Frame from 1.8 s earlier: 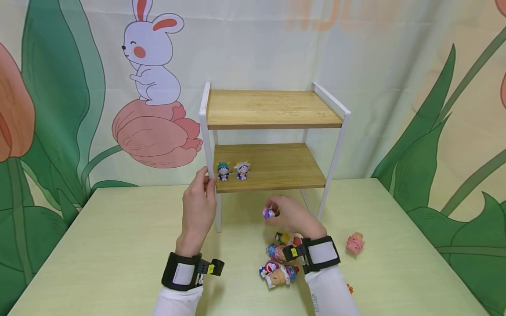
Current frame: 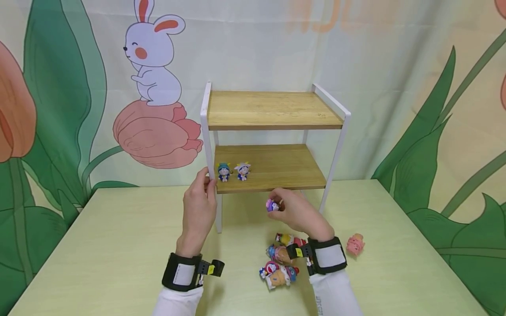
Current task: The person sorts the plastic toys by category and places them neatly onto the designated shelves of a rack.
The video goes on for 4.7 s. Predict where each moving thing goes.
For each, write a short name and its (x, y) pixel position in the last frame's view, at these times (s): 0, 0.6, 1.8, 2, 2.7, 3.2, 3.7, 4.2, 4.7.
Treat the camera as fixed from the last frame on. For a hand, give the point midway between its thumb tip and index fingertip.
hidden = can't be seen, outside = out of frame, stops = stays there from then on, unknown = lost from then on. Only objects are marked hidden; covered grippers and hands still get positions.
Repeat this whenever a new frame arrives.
Doraemon figurine with purple hat: (273, 205) (274, 203) (276, 185) (282, 178) (276, 165) (270, 165) (266, 163) stops
right hand: (261, 203) (262, 201) (262, 182) (266, 174) (264, 163) (259, 163) (253, 164) stops

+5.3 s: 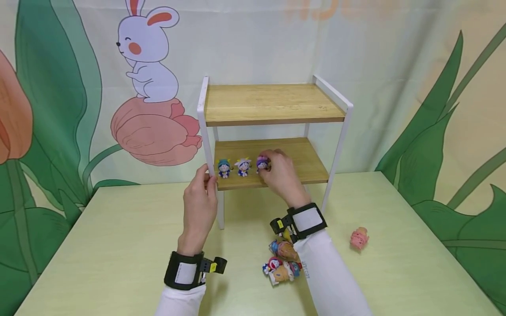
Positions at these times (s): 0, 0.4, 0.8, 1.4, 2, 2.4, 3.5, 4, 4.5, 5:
right hand: (254, 164) (254, 164) (257, 162) (280, 171) (303, 179) (313, 189) (309, 218) stops

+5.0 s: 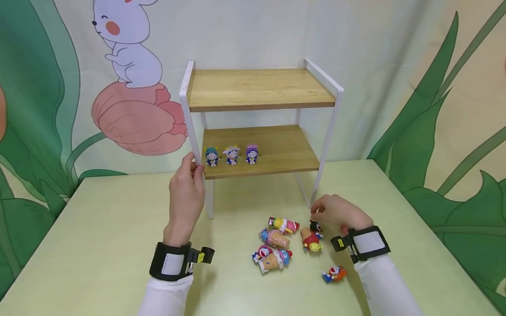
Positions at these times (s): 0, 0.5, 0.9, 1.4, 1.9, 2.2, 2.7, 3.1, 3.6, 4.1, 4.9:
Doraemon figurine with black and red hat: (315, 228) (315, 228) (318, 231) (319, 231) (319, 226) (319, 217) (323, 207) (321, 202) (319, 196) (312, 185) (285, 158)
right hand: (298, 210) (297, 215) (297, 218) (299, 219) (300, 215) (301, 210) (301, 200) (300, 196) (299, 192) (292, 183) (269, 157)

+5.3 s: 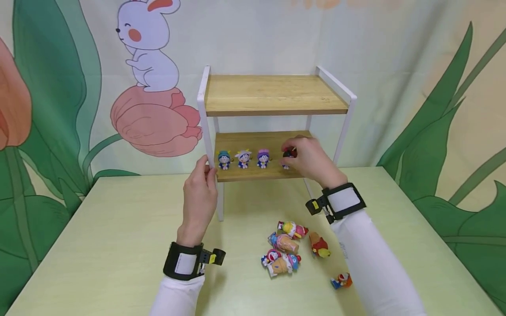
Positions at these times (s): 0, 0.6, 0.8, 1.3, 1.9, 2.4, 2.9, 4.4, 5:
right hand: (272, 157) (267, 157) (267, 157) (266, 156) (270, 154) (288, 159) (306, 173) (312, 204) (312, 238)

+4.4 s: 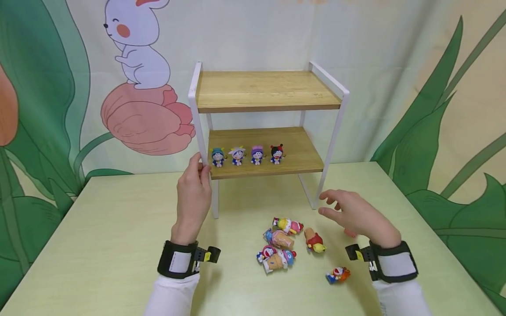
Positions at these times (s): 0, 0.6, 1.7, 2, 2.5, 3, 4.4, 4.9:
Doraemon figurine with orange mane: (338, 276) (338, 276) (335, 273) (334, 271) (335, 268) (331, 244) (314, 174) (300, 159)
right hand: (306, 201) (307, 234) (316, 263) (315, 260) (317, 259) (314, 235) (298, 173) (289, 156)

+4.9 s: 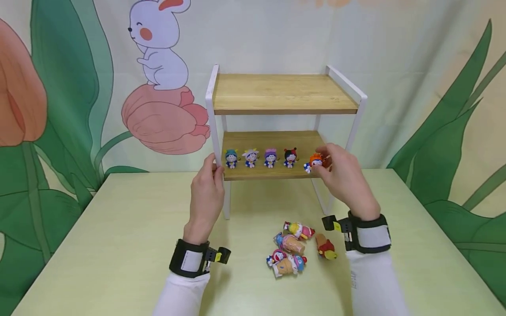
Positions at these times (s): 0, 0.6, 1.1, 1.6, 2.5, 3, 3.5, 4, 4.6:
right hand: (302, 160) (298, 154) (296, 154) (295, 152) (297, 153) (297, 159) (291, 178) (276, 215) (269, 239)

